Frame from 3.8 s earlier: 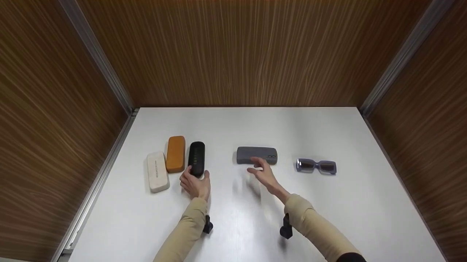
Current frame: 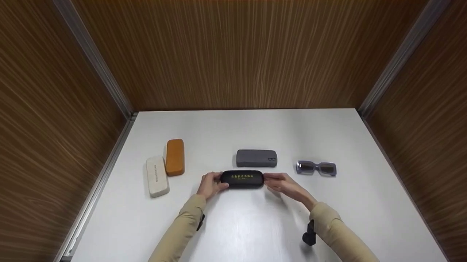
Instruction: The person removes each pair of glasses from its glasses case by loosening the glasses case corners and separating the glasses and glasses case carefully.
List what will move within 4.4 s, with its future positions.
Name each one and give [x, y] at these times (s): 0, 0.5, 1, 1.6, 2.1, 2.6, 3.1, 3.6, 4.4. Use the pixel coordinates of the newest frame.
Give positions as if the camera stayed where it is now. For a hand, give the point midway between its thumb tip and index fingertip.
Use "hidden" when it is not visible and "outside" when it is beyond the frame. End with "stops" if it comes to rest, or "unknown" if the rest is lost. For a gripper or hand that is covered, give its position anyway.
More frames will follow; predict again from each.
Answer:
black glasses case with gold lettering: [242, 179] [251, 180] [253, 179] stops
left hand: [229, 177] [239, 178] [241, 177] [255, 178] [255, 180] [256, 180] [258, 178] [260, 176] [259, 165]
right hand: [269, 177] [278, 179] [279, 177] [269, 177] [267, 176] [267, 175] stops

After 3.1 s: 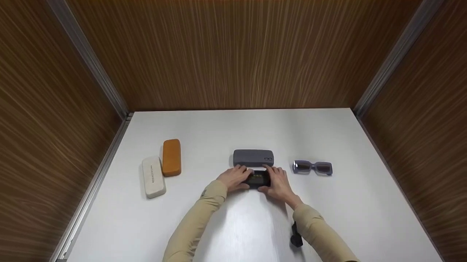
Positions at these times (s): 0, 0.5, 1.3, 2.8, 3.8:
left hand: [255, 178] [257, 176] [256, 165] stops
right hand: [265, 174] [265, 174] [266, 172] [275, 171] [256, 180]

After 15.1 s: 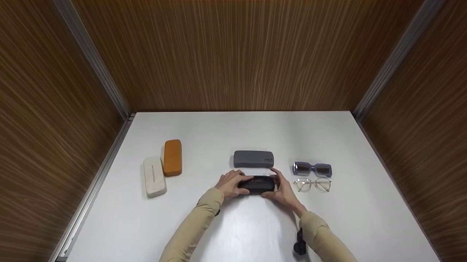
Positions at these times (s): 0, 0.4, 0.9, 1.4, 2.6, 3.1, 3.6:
black glasses case with gold lettering: [255, 185] [255, 184] [256, 177] [255, 171] stops
left hand: [255, 182] [255, 183] [253, 175] [253, 169] [253, 166] [249, 162] [200, 155]
right hand: [270, 179] [268, 182] [268, 175] [268, 170] [268, 166] [266, 166] [245, 167]

